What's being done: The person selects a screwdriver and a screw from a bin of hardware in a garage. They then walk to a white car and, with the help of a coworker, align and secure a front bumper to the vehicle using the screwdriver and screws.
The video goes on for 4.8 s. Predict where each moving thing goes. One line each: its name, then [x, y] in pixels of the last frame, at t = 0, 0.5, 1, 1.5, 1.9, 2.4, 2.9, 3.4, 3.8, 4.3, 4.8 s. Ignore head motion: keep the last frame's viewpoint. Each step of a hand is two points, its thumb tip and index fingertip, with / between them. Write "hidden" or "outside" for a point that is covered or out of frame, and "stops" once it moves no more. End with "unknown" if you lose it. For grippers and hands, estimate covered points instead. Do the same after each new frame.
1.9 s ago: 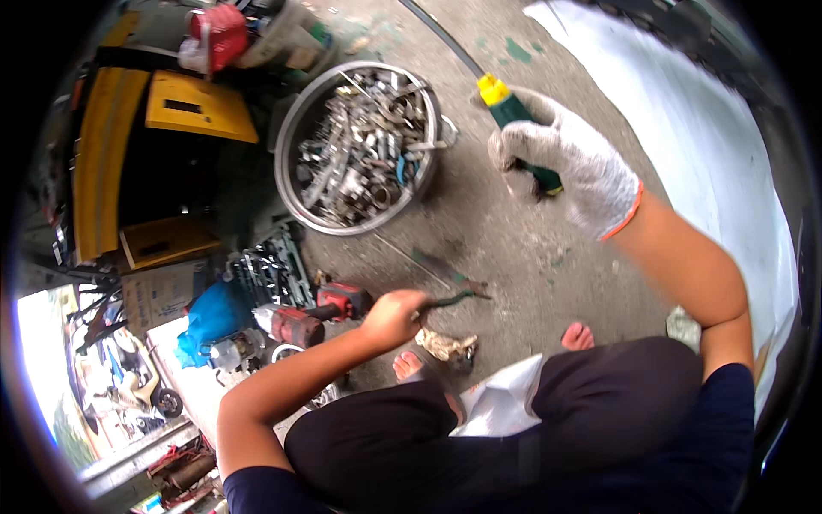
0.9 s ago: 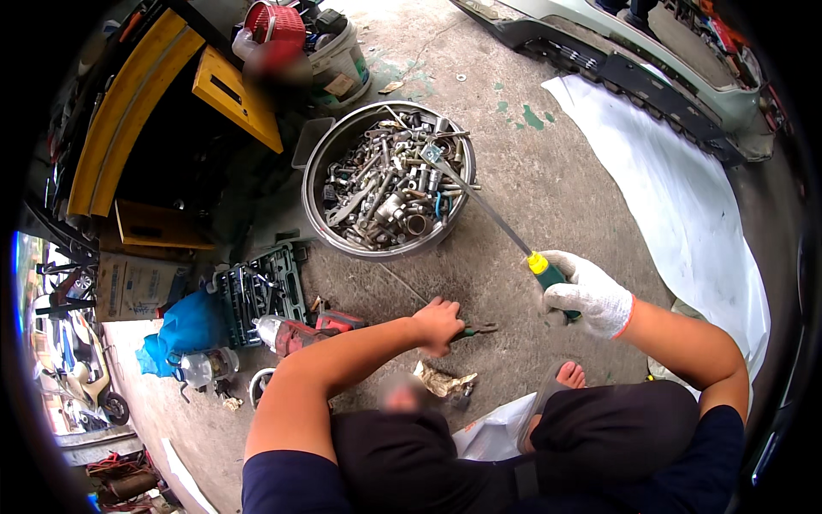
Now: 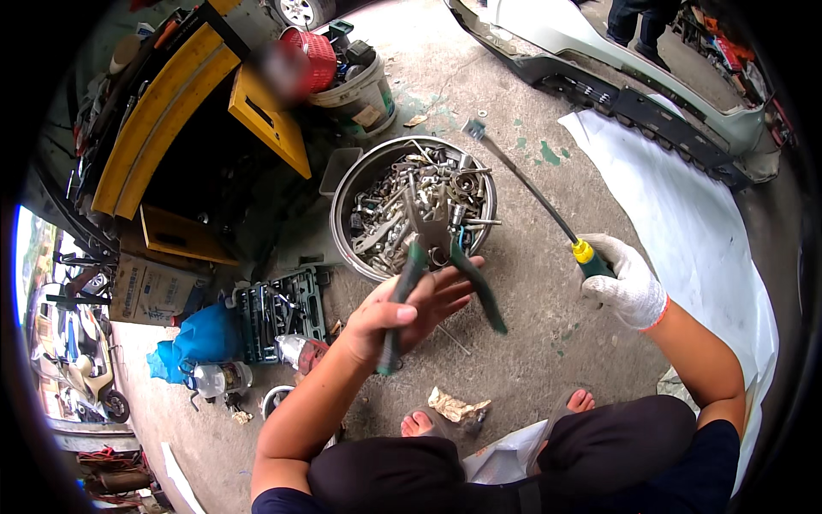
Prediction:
green and yellow flathead screwdriver: [561, 225] [568, 235] [562, 246] [561, 248] [559, 253] [555, 272] [544, 306] [557, 336] [550, 315] [531, 352] [525, 350]
green-handled pliers: [433, 260] [440, 279] [443, 280] [439, 278] [439, 277] [432, 286] [448, 326] [478, 385] [480, 377] [482, 397] [490, 397]
small metal clip: [474, 128] [472, 194] [461, 212] [460, 213] [462, 215] [454, 230] [471, 282] [508, 363] [514, 360] [520, 378] [505, 356]
left hand: [410, 313]/[447, 287] [437, 340]/[445, 309] [439, 336]/[448, 299] [432, 334]/[446, 292] [437, 319]/[442, 277] [429, 330]/[441, 290] [439, 362]/[450, 339] [459, 405]/[467, 386] [457, 390]/[474, 363] [459, 414]/[478, 386] [464, 411]/[486, 386]
right hand: [586, 287]/[572, 247] [607, 277]/[598, 234] [602, 279]/[593, 240] [601, 282]/[592, 243] [599, 287]/[591, 250] [592, 309]/[584, 274] [577, 333]/[573, 311] [577, 344]/[580, 335] [551, 349]/[554, 347] [543, 376]/[538, 360] [539, 380]/[543, 369]

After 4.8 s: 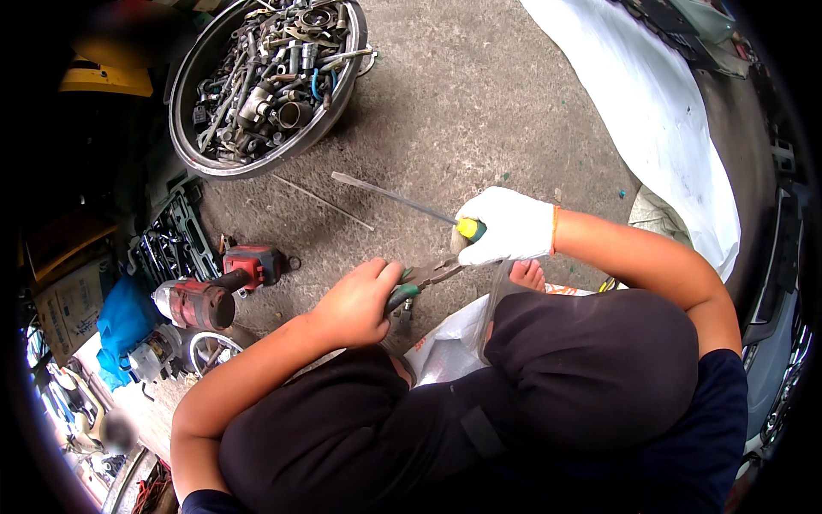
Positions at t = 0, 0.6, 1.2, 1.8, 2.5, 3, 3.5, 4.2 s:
green and yellow flathead screwdriver: [441, 217] [479, 211] [477, 238] [495, 210] [479, 175] stops
green-handled pliers: [408, 285] [371, 259] [378, 284] [370, 303] [311, 273] [321, 277] [317, 274] [301, 266]
small metal clip: [420, 226] [390, 198] [404, 235] [314, 211] hidden hidden hidden hidden
left hand: [380, 311]/[399, 273] [376, 296]/[383, 269] [372, 321]/[381, 296] [359, 329]/[363, 310] [331, 291]/[321, 285] [337, 294]/[326, 283] [332, 290]/[321, 279] [323, 296]/[314, 256]
right hand: [467, 259]/[470, 240] [504, 233]/[485, 208] [505, 255]/[485, 232] [512, 229]/[510, 214] [336, 227]/[319, 210] [338, 231]/[318, 212] [321, 226]/[304, 207] [321, 224]/[320, 218]

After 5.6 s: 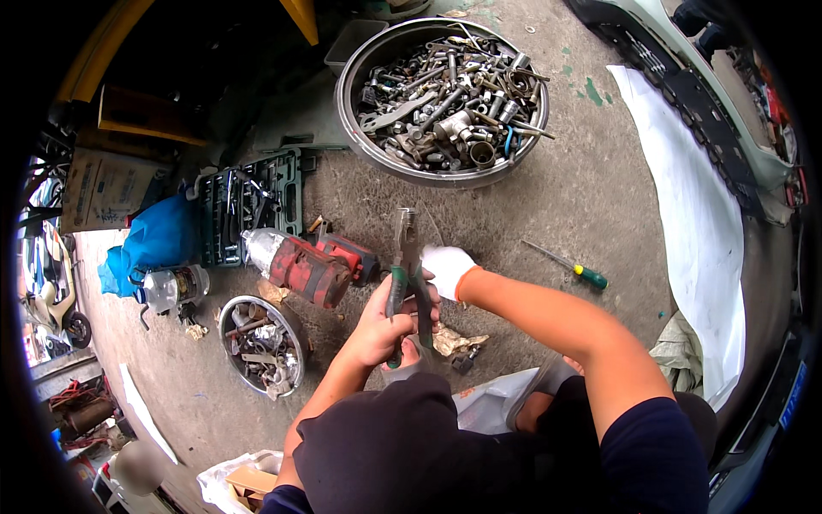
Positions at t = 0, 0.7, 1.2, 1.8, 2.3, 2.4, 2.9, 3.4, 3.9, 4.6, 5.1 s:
green and yellow flathead screwdriver: [568, 263] [568, 263] [568, 263] [568, 263] [554, 259] [552, 233] hidden hidden hidden hidden hidden
green-handled pliers: [407, 279] [413, 316] [327, 229] hidden hidden hidden hidden hidden hidden hidden hidden
left hand: [414, 322]/[425, 273] [398, 334]/[438, 314] [320, 233]/[352, 212] [523, 325]/[544, 301] [579, 293]/[580, 284] [588, 288]/[592, 281] unknown
right hand: [423, 277]/[425, 269] [448, 265]/[446, 263] [541, 268]/[541, 269] [638, 283]/[635, 280] [642, 368]/[638, 367] [664, 385]/[660, 382] unknown

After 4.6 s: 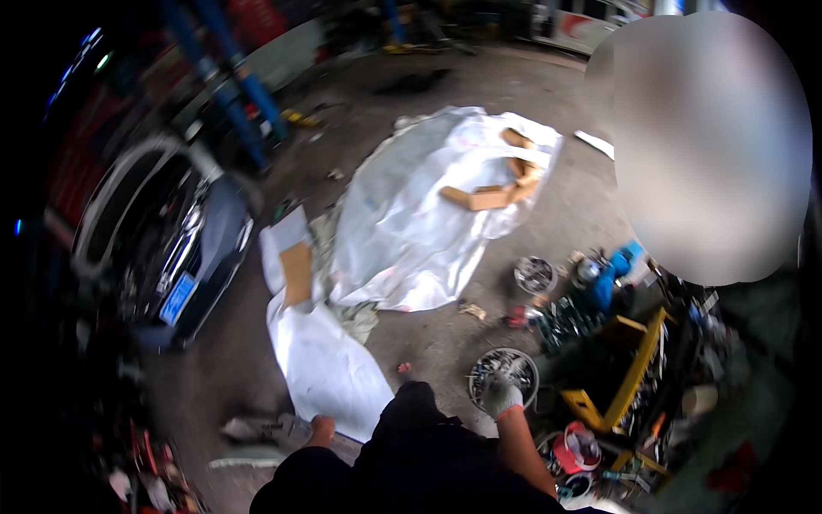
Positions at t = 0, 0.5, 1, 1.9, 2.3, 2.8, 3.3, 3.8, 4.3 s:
black wheel arch trim: hidden hidden hidden [226, 213] [226, 213] [226, 213] [210, 200] stops
left hand: [327, 436]/[324, 435] [316, 357]/[320, 358] [305, 368]/[309, 372] [258, 239]/[260, 242] [235, 207]/[237, 208] [245, 204]/[239, 212] stops
right hand: [492, 382]/[494, 378] [316, 231]/[316, 221] [299, 183]/[299, 183] [239, 147]/[239, 150] [237, 160]/[238, 163] [246, 209]/[249, 212] [231, 217]/[229, 221] [235, 215]/[234, 218] [236, 211]/[236, 213]

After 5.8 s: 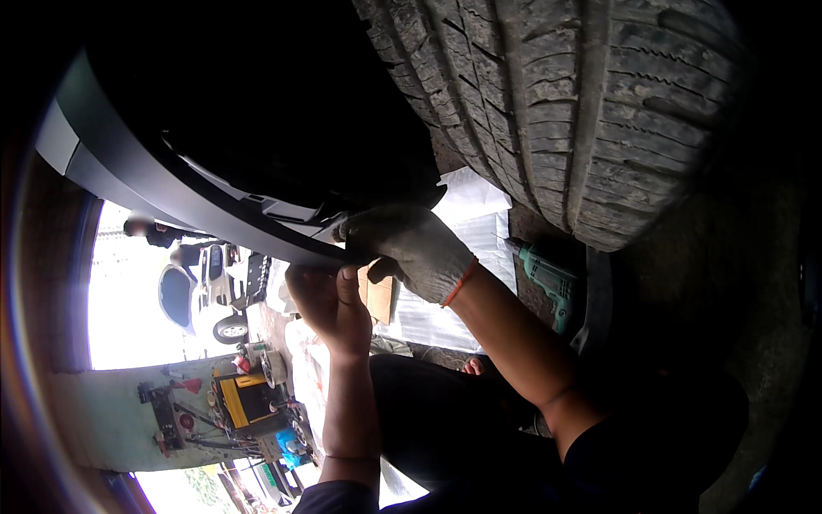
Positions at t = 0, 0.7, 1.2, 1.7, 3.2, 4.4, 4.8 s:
black wheel arch trim: [173, 186] [169, 183] [158, 167] [159, 164] [656, 22] [719, 186] [687, 308]
left hand: [346, 265]/[311, 249] [345, 263]/[324, 246] [322, 244]/[318, 240] [322, 234]/[318, 231] [428, 280]/[441, 240] [378, 266]/[419, 238] [379, 282]/[430, 243]
right hand: [360, 233]/[346, 226] [358, 272]/[347, 233] [356, 249]/[360, 208] [364, 239]/[372, 203] unknown

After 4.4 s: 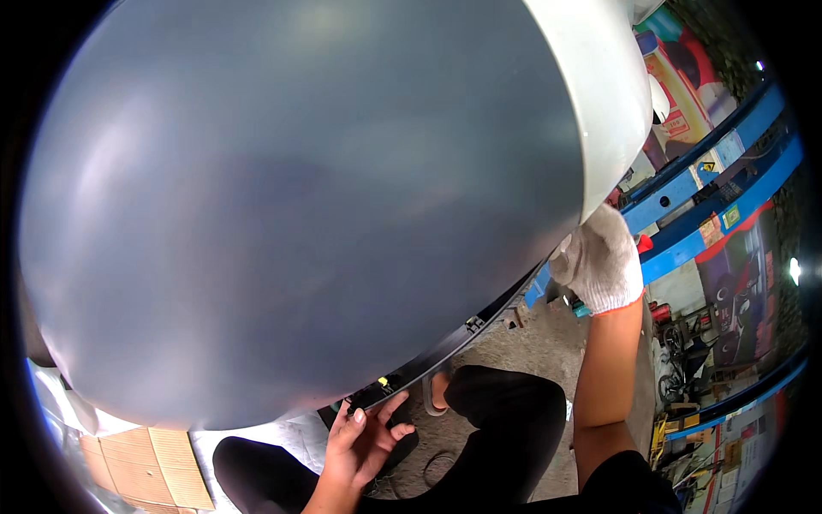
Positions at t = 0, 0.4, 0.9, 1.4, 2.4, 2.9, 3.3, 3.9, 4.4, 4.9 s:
black wheel arch trim: [495, 315] [490, 345] [486, 318] [469, 285] [451, 290] [457, 285] [463, 284] [436, 268] [184, 177] [142, 161]
left hand: [359, 411]/[372, 383] [360, 425]/[365, 388] [358, 417]/[359, 381] [328, 410]/[344, 385] [324, 402]/[344, 373] [333, 397]/[348, 369] [339, 392]/[353, 368] [319, 374]/[327, 363] [256, 411]/[273, 360] [232, 413]/[265, 393]
right hand: [581, 211]/[568, 202] [584, 224]/[564, 219] [569, 218]/[544, 210] [523, 237]/[481, 228] [525, 230]/[485, 238] [540, 235]/[480, 236] [512, 240]/[491, 235] [536, 208]/[491, 230] [388, 321]/[378, 300] [355, 338]/[347, 337]

